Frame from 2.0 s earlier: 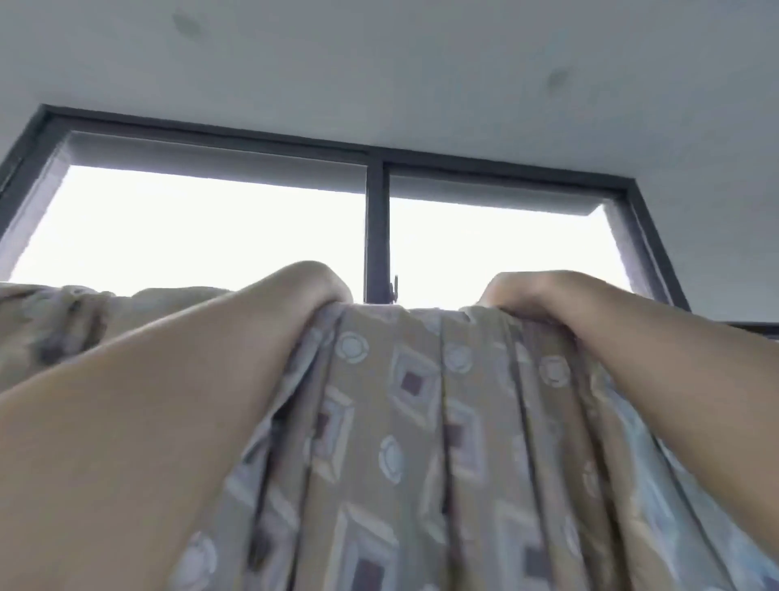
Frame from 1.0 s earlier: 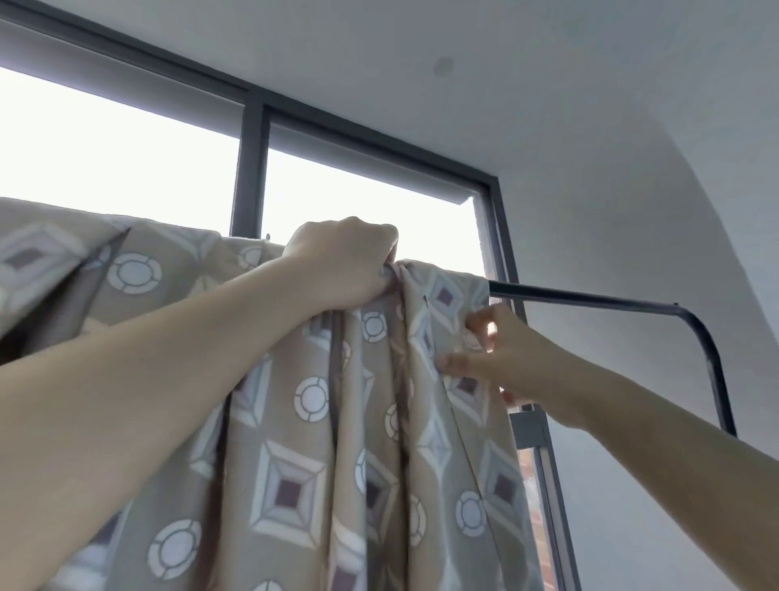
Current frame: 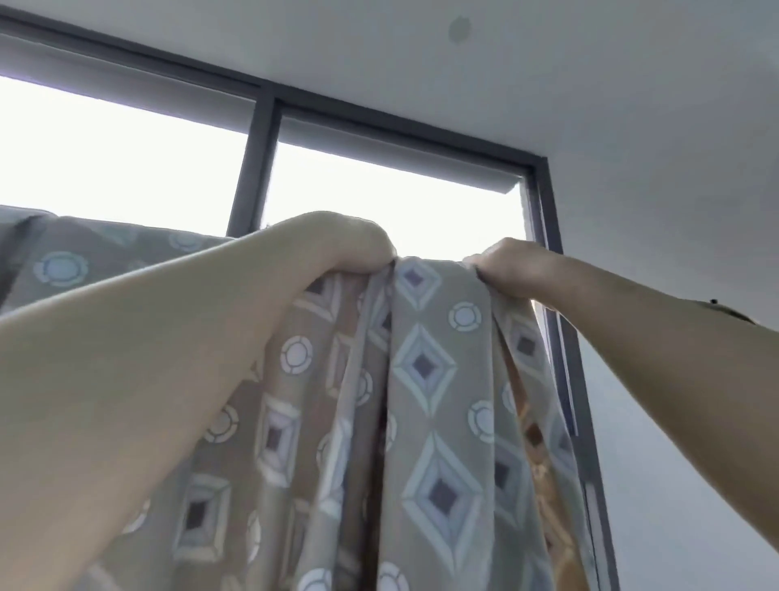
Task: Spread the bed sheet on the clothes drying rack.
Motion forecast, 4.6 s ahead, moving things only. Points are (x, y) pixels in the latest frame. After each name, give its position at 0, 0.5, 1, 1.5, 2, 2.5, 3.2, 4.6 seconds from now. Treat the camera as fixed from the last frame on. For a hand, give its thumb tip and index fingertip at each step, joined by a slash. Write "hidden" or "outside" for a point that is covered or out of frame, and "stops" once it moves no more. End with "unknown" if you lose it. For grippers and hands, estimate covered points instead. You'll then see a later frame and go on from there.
beige patterned bed sheet: (341, 420) (347, 415) (391, 418) (483, 406) (489, 413) (493, 415) (517, 420) (526, 417)
left hand: (384, 255)/(371, 283) (437, 265)/(414, 265) (442, 264)/(435, 261) (462, 261)/(452, 262) (640, 296)/(596, 288) (603, 284)/(599, 280) (553, 290)/(548, 303) (574, 296)/(561, 306)
right hand: (466, 261)/(475, 280) (480, 354)/(498, 271) (529, 275)/(523, 303) (581, 259)/(574, 257) (639, 299)/(656, 287) (685, 324)/(684, 341) (665, 289)/(672, 299) (669, 290)/(683, 280)

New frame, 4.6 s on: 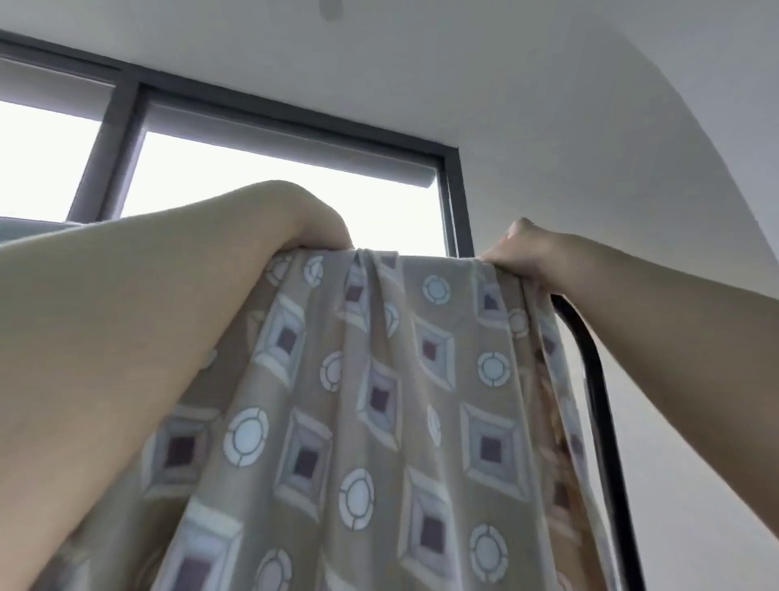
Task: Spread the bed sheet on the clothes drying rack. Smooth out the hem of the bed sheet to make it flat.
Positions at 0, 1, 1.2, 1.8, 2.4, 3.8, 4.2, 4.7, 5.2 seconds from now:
beige patterned bed sheet: (347, 420) (346, 480) (341, 506) (264, 550) outside outside stops
left hand: (340, 273)/(332, 285) (403, 363)/(391, 316) (404, 401)/(390, 348) outside unknown
right hand: (469, 262)/(495, 252) (578, 320)/(552, 285) (569, 340)/(567, 293) outside outside outside outside outside outside

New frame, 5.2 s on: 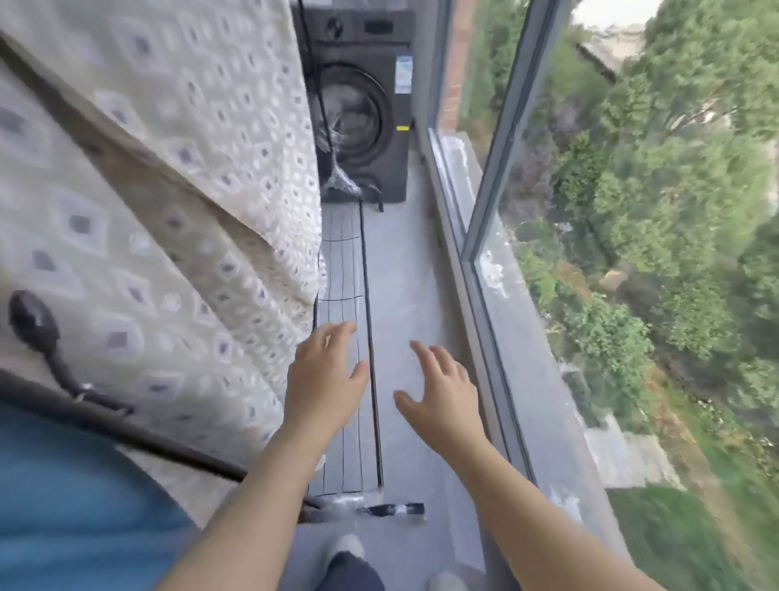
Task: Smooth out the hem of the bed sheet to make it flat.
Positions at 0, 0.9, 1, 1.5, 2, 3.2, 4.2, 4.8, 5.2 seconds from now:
beige patterned bed sheet: (164, 219) (29, 30) (19, 5) (7, 1) outside (5, 88) (109, 179) (84, 179) (82, 172)
left hand: (359, 354)/(351, 317) (211, 162)/(142, 148) (191, 129)/(126, 124) (108, 147)/(88, 146) (152, 172)/(132, 170) (164, 210)/(155, 216) (231, 314)/(239, 326) (241, 344)/(251, 353) (238, 340)/(246, 335)
right hand: (396, 385)/(411, 334) (265, 219)/(252, 170) (263, 198)/(249, 150) (210, 217)/(196, 167) (227, 179)/(241, 185) (222, 174)/(218, 185) (298, 269)/(309, 277) (261, 177)/(265, 181) (260, 220)/(264, 229)

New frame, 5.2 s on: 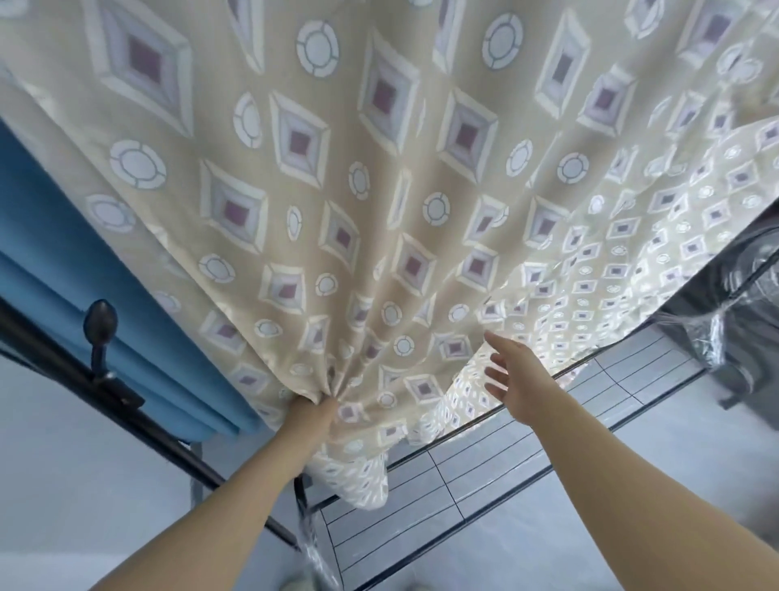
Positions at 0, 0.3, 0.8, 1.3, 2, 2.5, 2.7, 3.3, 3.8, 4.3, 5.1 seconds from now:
beige patterned bed sheet: (389, 195) (380, 205) (391, 203) (403, 201) (395, 226) (385, 184) (392, 174) (406, 180) (390, 207) (380, 237) (380, 180)
left hand: (332, 403)/(339, 407) (322, 406)/(330, 417) (334, 404)/(332, 389) (352, 321)/(345, 322) (343, 412)/(336, 417) (342, 326)/(323, 316) (320, 316)/(314, 316) (332, 332)/(328, 342) (322, 364)/(314, 368) (320, 421)/(301, 442) (291, 340)/(282, 344)
right hand: (480, 332)/(488, 337) (478, 318)/(478, 318) (519, 290)/(518, 303) (516, 319)/(508, 344) (493, 401)/(494, 409) (543, 305)/(496, 315) (585, 271)/(539, 284) (505, 304)/(502, 320) (475, 355)/(476, 381) (454, 428)/(457, 442) (468, 383)/(470, 394)

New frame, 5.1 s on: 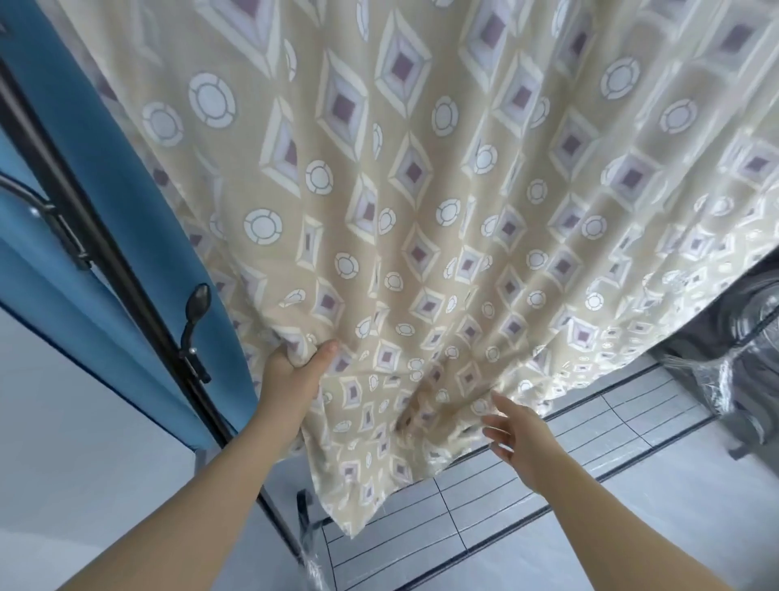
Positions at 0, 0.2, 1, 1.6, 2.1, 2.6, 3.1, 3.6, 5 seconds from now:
beige patterned bed sheet: (426, 207) (424, 199) (432, 202) (428, 212) (437, 198) (437, 198) (491, 187) (515, 162) (503, 112)
left hand: (336, 339)/(330, 342) (347, 352)/(326, 349) (343, 350)/(344, 351) (370, 441)/(360, 458) (477, 399)/(485, 403) (635, 331)/(646, 332) (681, 280)/(662, 276) (693, 202)/(683, 215) outside
right hand: (487, 396)/(488, 406) (481, 381)/(482, 389) (485, 396)/(485, 403) (494, 437)/(493, 446) (529, 424)/(524, 428) (680, 361)/(676, 365) (737, 295)/(732, 300) outside/(768, 240) outside

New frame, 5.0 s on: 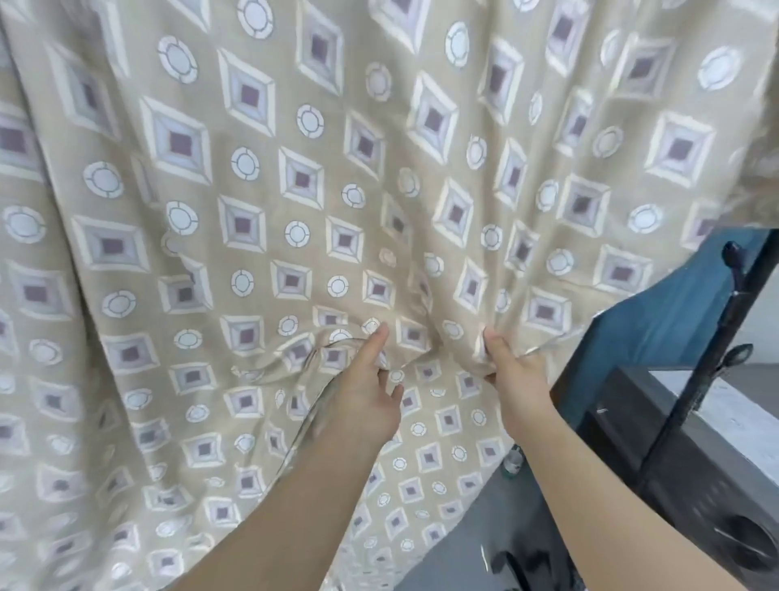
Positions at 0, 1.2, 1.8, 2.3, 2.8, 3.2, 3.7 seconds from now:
beige patterned bed sheet: (316, 256) (351, 236) (363, 232) (337, 249) (370, 254) (355, 255) (360, 284)
left hand: (395, 330)/(387, 333) (436, 326)/(440, 320) (371, 327)/(379, 328) (446, 407)/(438, 377) (436, 370)/(423, 370) (431, 365)/(419, 373) (400, 439)/(385, 437)
right hand: (488, 325)/(488, 331) (548, 305)/(543, 294) (595, 326)/(597, 333) (463, 398)/(461, 420) (549, 313)/(535, 318) (576, 340)/(572, 356) (508, 472)/(505, 477)

